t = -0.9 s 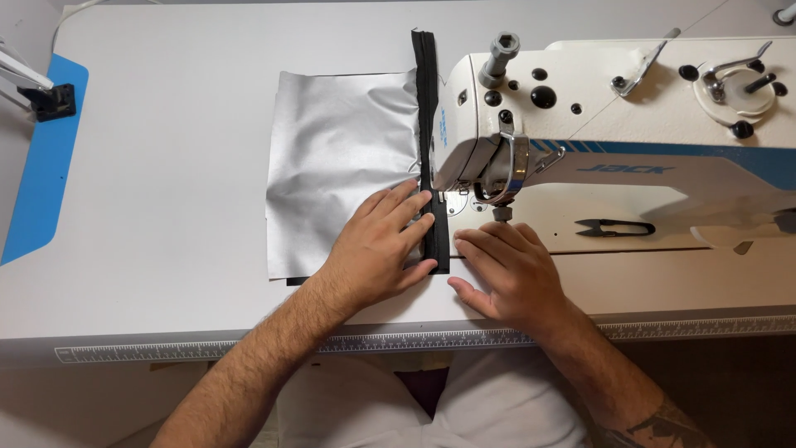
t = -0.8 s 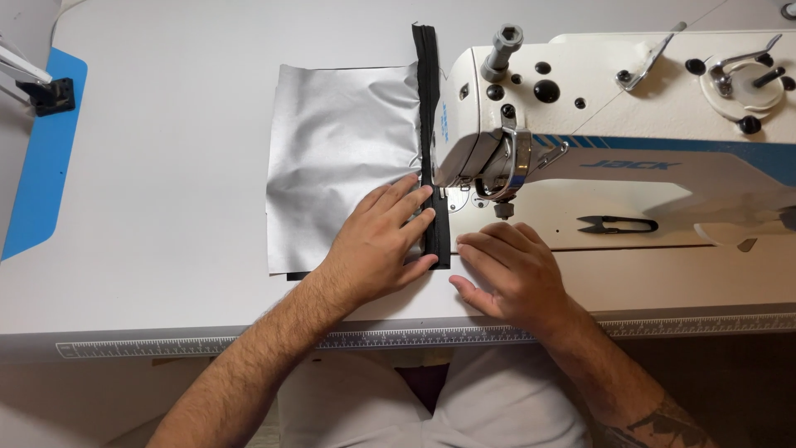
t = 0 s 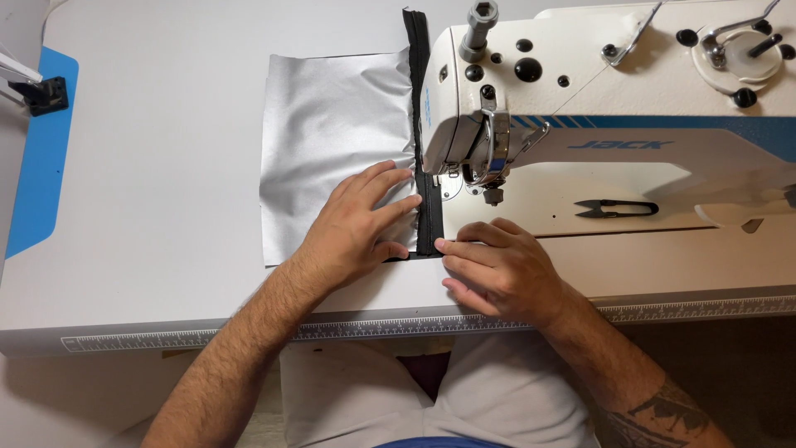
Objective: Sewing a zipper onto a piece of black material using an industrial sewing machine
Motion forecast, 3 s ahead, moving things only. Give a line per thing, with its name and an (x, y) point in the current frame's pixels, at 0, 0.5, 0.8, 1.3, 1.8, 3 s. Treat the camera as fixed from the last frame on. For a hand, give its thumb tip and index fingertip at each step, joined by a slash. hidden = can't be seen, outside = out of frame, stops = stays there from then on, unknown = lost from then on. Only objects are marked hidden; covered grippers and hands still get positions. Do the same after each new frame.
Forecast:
silver and black fabric panel with black zipper: (352, 157) (351, 153) (351, 142) (352, 118) (354, 112) (347, 98)
left hand: (405, 255)/(416, 201) (424, 241)/(429, 237) (423, 229)/(427, 225) (427, 195)/(423, 199) (419, 193)/(426, 194) (415, 180)/(426, 172)
right hand: (445, 276)/(440, 261) (446, 271)/(443, 257) (443, 265)/(439, 244) (444, 264)/(439, 226) (669, 228)/(691, 210) (682, 234)/(729, 211)

